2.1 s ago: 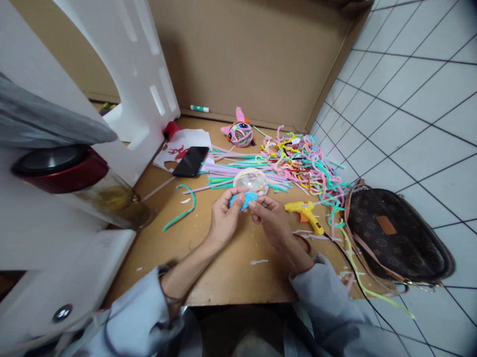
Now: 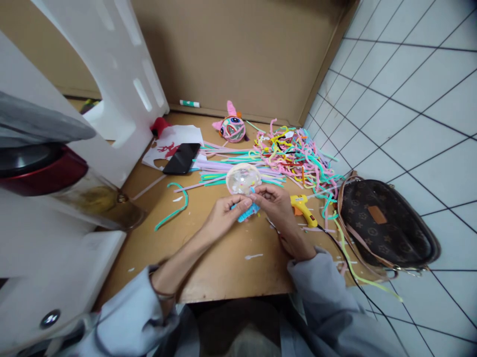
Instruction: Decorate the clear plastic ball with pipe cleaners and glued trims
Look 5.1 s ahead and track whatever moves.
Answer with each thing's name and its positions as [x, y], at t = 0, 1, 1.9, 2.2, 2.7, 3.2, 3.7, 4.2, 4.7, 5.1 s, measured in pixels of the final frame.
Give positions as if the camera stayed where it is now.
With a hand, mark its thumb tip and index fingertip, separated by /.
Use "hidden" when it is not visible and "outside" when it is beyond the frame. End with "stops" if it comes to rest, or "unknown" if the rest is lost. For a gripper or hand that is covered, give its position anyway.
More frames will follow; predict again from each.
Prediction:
blue pipe cleaner craft piece: [247, 210] [243, 201] [232, 197] [234, 198] [236, 197] [238, 200] [235, 196] [238, 199] stops
left hand: [255, 201]/[252, 212] [249, 203]/[249, 201] [239, 187]/[235, 191] [239, 188]/[236, 192] [245, 191]/[241, 194] [244, 192]/[240, 197] [243, 192]/[240, 194] [246, 193]/[241, 197] [242, 191]/[238, 193] [246, 194]/[241, 196]
right hand: [247, 197]/[253, 195] [252, 195]/[258, 197] [249, 202]/[253, 206] [251, 197]/[253, 198] [244, 199]/[243, 204] [248, 207]/[243, 213] [249, 196]/[245, 207] [246, 203]/[250, 206] [243, 203]/[244, 202] [245, 201]/[249, 205]

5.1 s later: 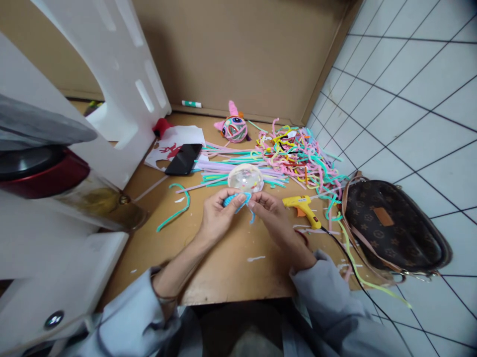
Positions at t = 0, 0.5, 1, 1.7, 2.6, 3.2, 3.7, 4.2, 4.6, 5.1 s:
blue pipe cleaner craft piece: [240, 200] [237, 199] [238, 199] [233, 197] [248, 212] [246, 208] [236, 198] [242, 200] [243, 203] [245, 204]
left hand: [248, 196]/[244, 198] [242, 193]/[239, 195] [244, 192]/[241, 193] [239, 190]/[237, 191] [258, 209]/[257, 209] [254, 200]/[251, 205] [239, 188]/[238, 195] [245, 193]/[245, 198] stops
right hand: [247, 202]/[252, 207] [262, 189]/[262, 204] [249, 202]/[247, 206] [250, 207]/[241, 207] [255, 199]/[257, 201] [257, 201]/[257, 203] [244, 224]/[239, 227] [249, 203]/[247, 212] [246, 206]/[248, 210] [252, 208]/[250, 218]

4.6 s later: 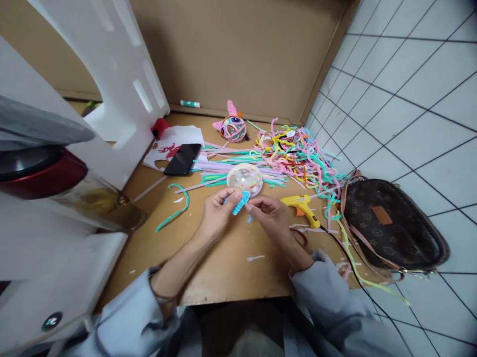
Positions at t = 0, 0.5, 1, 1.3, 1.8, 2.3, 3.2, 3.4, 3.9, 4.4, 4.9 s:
left hand: [245, 193]/[243, 197] [247, 194]/[245, 200] [246, 194]/[245, 201] [249, 196]/[246, 202] [245, 194]/[242, 197] [249, 196]/[246, 198] [239, 201]/[243, 200] [240, 203]/[245, 203] [239, 203]/[246, 201] [243, 195]/[241, 195] [249, 197]/[245, 197]
right hand: [245, 206]/[247, 210] [251, 207]/[249, 217] [250, 201]/[249, 210] [248, 205]/[252, 212] [247, 205]/[248, 203] [247, 204]/[247, 206] [264, 204]/[263, 198] [260, 203]/[257, 204] [254, 209]/[252, 214] [276, 198]/[267, 187] [260, 205]/[252, 206]

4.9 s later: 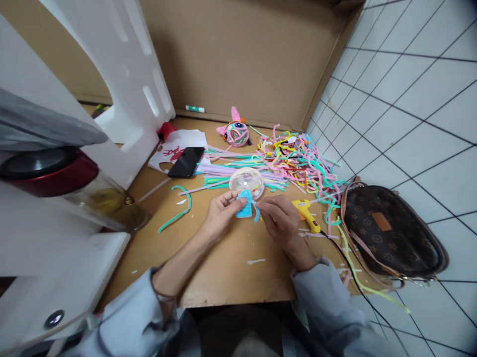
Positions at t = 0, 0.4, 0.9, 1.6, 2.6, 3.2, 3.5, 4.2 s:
blue pipe cleaner craft piece: [244, 205] [248, 207] [249, 209] [249, 208] [251, 213] [249, 213] [249, 213] [247, 210]
left hand: [251, 200]/[247, 200] [256, 203]/[250, 203] [256, 207]/[253, 197] [254, 203]/[250, 199] [258, 208]/[252, 205] [256, 207]/[252, 204] [256, 206]/[252, 204] [250, 200]/[248, 204]
right hand: [262, 208]/[254, 209] [260, 207]/[253, 200] [261, 209]/[248, 208] [255, 209]/[253, 207] stops

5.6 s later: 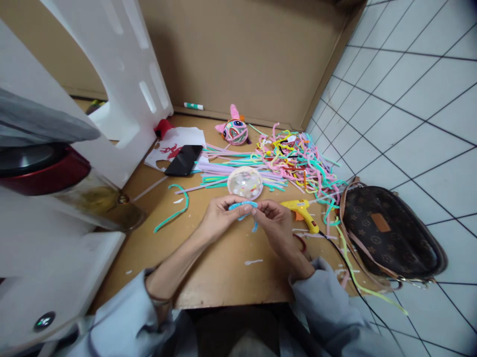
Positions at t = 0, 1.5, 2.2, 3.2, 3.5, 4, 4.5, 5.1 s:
blue pipe cleaner craft piece: [243, 209] [246, 216] [245, 210] [245, 208] [244, 214] [244, 214] [245, 214] [242, 222]
left hand: [256, 208]/[251, 207] [255, 218]/[255, 223] [256, 209]/[251, 210] [243, 195]/[249, 207] [252, 202]/[249, 210] [251, 200]/[245, 211] [249, 201]/[247, 214] [251, 205]/[248, 216]

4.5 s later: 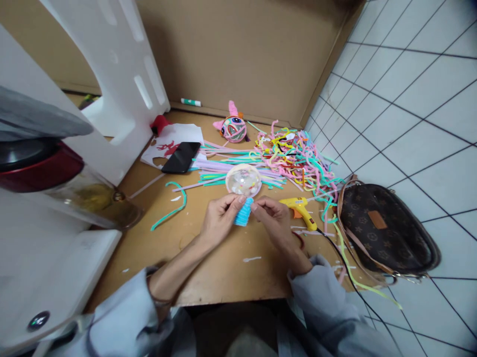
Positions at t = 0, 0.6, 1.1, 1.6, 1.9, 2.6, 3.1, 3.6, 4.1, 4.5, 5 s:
blue pipe cleaner craft piece: [244, 211] [241, 219] [240, 209] [242, 213] [243, 213] [245, 211] [248, 214] [248, 218] [253, 219] [252, 221] [253, 212]
left hand: [248, 198]/[245, 212] [250, 202]/[247, 213] [250, 199]/[244, 208] [253, 204]/[248, 211] [254, 205]/[250, 212] [250, 199]/[246, 213] [254, 202]/[253, 211] [252, 200]/[246, 210] [254, 205]/[251, 205] [254, 206]/[251, 206] [253, 215]/[248, 202]
right hand: [251, 204]/[252, 214] [249, 207]/[251, 218] [257, 198]/[255, 204] [249, 209]/[252, 210] [248, 210]/[251, 211] [249, 206]/[253, 208] [252, 206]/[257, 215] [251, 207]/[256, 216] [255, 206]/[256, 214] [253, 209]/[255, 215] [258, 202]/[259, 209]

